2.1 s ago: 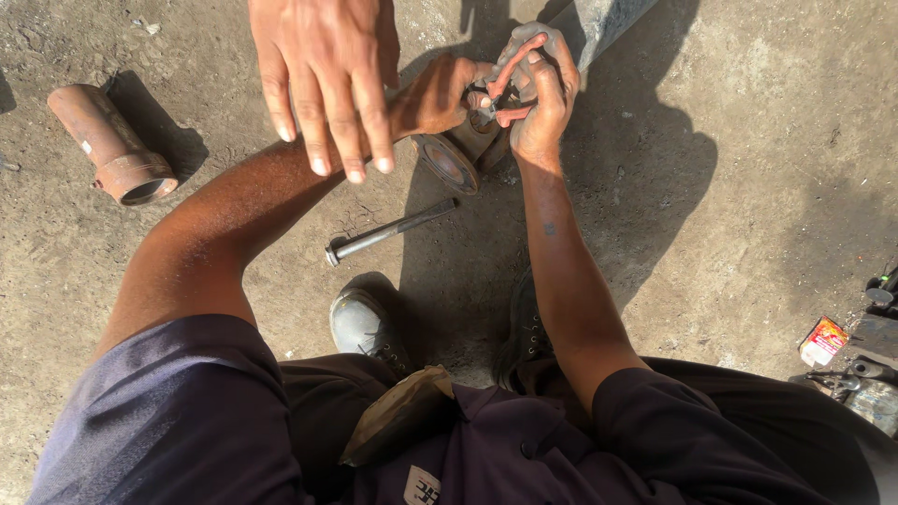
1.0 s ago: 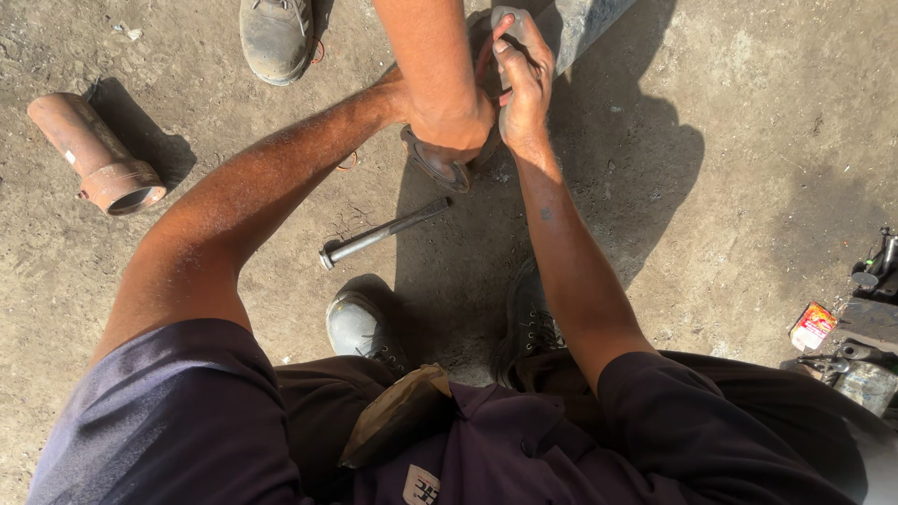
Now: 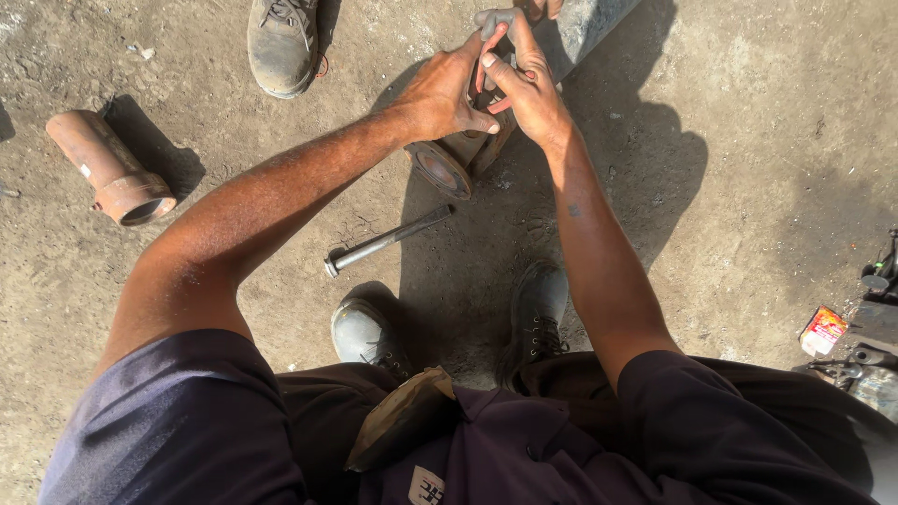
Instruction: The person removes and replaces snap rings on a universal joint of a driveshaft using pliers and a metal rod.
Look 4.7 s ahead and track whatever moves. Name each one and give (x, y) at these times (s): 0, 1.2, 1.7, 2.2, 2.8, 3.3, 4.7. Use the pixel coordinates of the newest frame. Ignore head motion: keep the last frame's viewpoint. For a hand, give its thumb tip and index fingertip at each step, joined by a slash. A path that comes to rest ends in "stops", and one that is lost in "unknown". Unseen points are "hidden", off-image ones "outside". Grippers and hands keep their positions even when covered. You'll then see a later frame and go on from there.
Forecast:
red-handled snap ring pliers: (484, 84) (488, 84) (496, 86) (489, 91) (489, 91) (476, 100) (465, 99)
metal rod with chisel tip: (390, 237) (390, 237) (390, 237) (397, 236) (404, 173) (420, 104) (436, 147)
left hand: (491, 129)/(493, 23) (474, 109)/(465, 77) (384, 265)/(368, 229) (362, 255)/(361, 239) (381, 214)/(380, 207) (402, 150)/(397, 151) (403, 167)/(408, 159)
right hand: (486, 59)/(484, 18) (502, 37)/(490, 42) (516, 28)/(504, 33) (519, 29)/(506, 57) (528, 29)/(510, 59) (517, 33)/(507, 70) (511, 18)/(506, 67)

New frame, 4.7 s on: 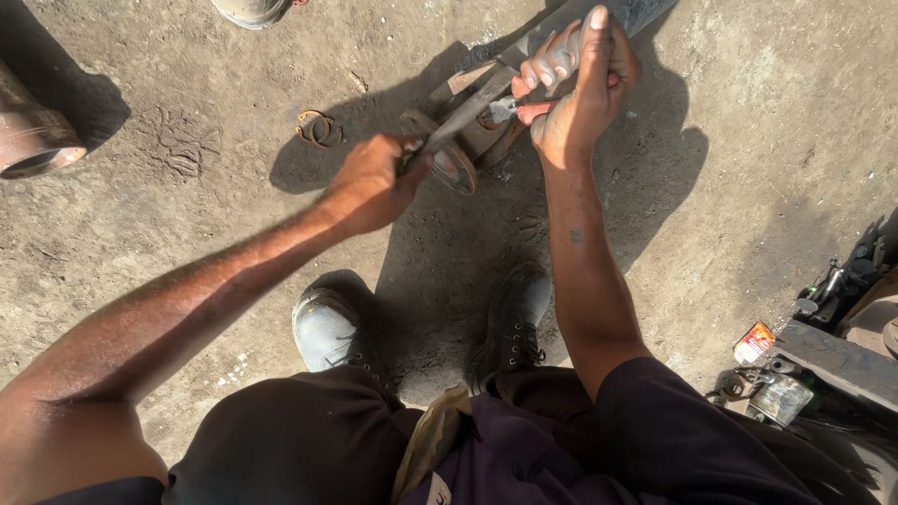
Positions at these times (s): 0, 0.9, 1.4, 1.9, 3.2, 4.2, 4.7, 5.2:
red-handled snap ring pliers: (518, 101) (518, 93) (515, 103) (544, 104) (558, 74) (541, 65) (542, 80) (529, 90)
metal rod with chisel tip: (452, 128) (432, 182) (470, 205) (444, 201) (419, 181) (423, 181) (428, 145) (437, 118)
rusty snap ring: (492, 115) (492, 115) (492, 115) (492, 115) (492, 115) (492, 115) (492, 115) (508, 101)
left hand: (412, 147)/(417, 135) (402, 224)/(401, 200) (442, 214)/(443, 203) (416, 233)/(416, 212) (393, 223)/(391, 198) (395, 223)/(393, 198) (394, 192)/(399, 164) (400, 165)/(411, 135)
right hand: (607, 21)/(575, 74) (598, 15)/(570, 64) (585, 21)/(562, 68) (653, 21)/(615, 60) (643, 34)/(610, 32) (613, 4)/outside (634, 20)/(589, 42) (629, 38)/(578, 69)

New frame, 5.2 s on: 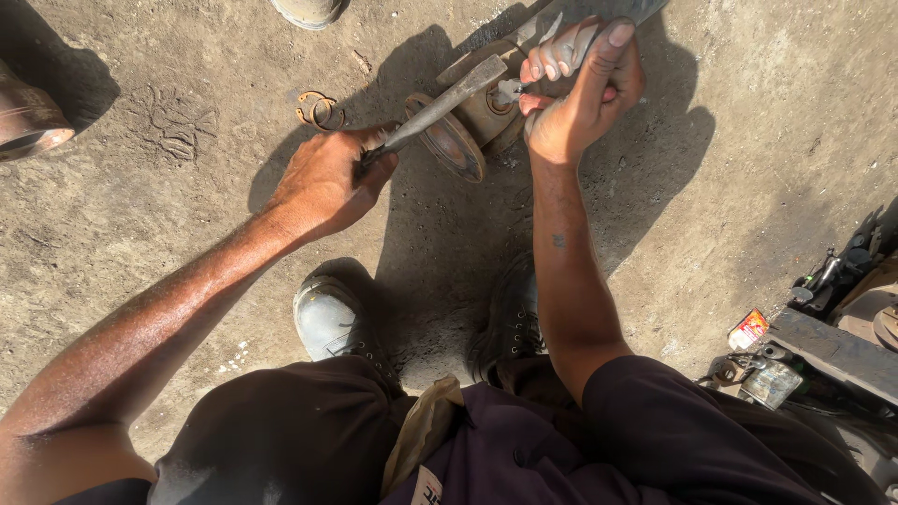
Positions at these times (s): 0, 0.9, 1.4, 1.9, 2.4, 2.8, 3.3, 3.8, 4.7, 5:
red-handled snap ring pliers: (525, 88) (539, 75) (450, 99) (337, 163) (331, 171) (338, 176) (305, 194) (298, 236) (485, 231) (485, 231)
metal rod with chisel tip: (428, 114) (409, 43) (315, 129) (278, 140) (225, 139) stops
rusty snap ring: (501, 98) (500, 80) (399, 133) (320, 183) (306, 186) (317, 188) (284, 104) (298, 83) stops
driveshaft with universal joint: (540, 31) (540, 31) (540, 31) (540, 31) (540, 31) (540, 31) (540, 31) (540, 31) (635, 91) (613, 82)
left hand: (391, 162)/(402, 132) (354, 100)/(364, 73) (310, 193)/(293, 156) (305, 210)/(257, 177) (336, 200)/(311, 161) (320, 201)/(316, 186) (262, 151)/(251, 107) (272, 157)/(273, 119) (542, 136)/(516, 76) (528, 136)/(519, 62)
right hand: (628, 39)/(575, 68) (677, 17)/(618, 31) (535, 49)/outside (398, 104)/(400, 24) (406, 102)/(401, 37) (427, 95)/(422, 34) (386, 133)/(357, 78) (348, 185)/(334, 180) (605, 116)/(620, 65) (583, 111)/(590, 33)

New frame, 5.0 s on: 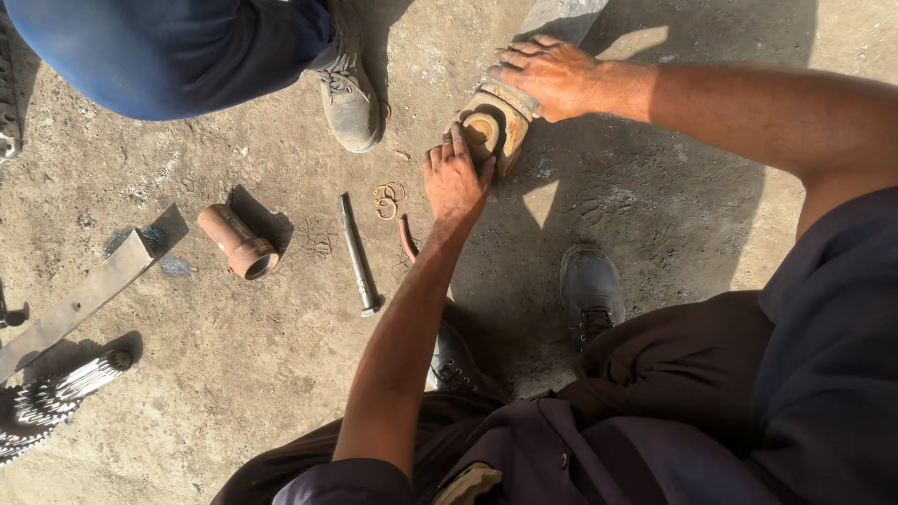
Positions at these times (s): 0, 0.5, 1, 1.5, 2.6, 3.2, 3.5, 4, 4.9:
driveshaft with universal joint: (516, 87) (512, 92) (512, 84) (550, 26) (532, 36) (529, 38) (529, 38) (528, 37) (544, 21)
left hand: (492, 162)/(448, 125) (489, 165)/(474, 136) (484, 164)/(467, 135) (482, 162)/(458, 144) (477, 179)/(440, 136) (477, 180)/(442, 135) (476, 180)/(441, 138) stops
right hand: (543, 112)/(496, 66) (536, 118)/(490, 73) (533, 112)/(488, 70) (532, 112)/(492, 68) (533, 108)/(492, 69) (533, 110)/(491, 70) (533, 110)/(492, 71) (533, 110)/(491, 72) (523, 120)/(491, 70)

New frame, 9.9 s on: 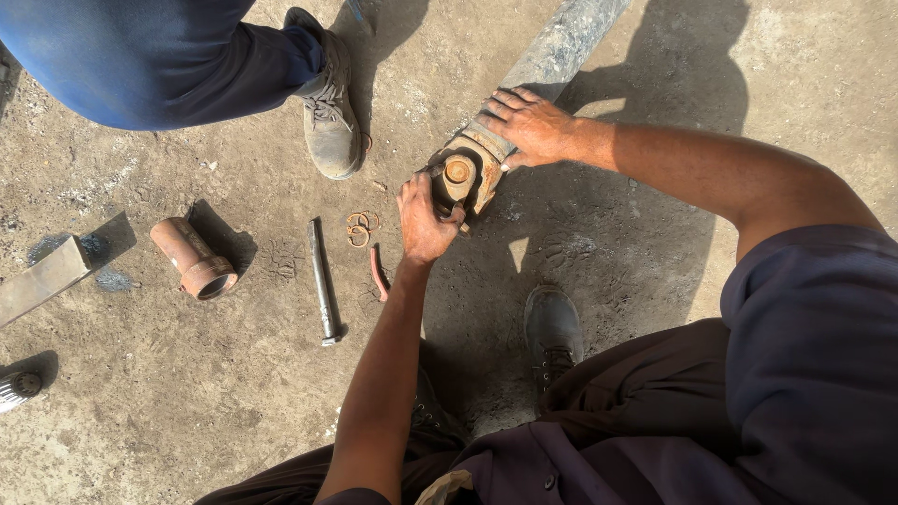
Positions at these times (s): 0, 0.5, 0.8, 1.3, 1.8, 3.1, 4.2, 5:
driveshaft with universal joint: (525, 84) (523, 84) (522, 84) (520, 86) (520, 87) (520, 107) (524, 111) (530, 93)

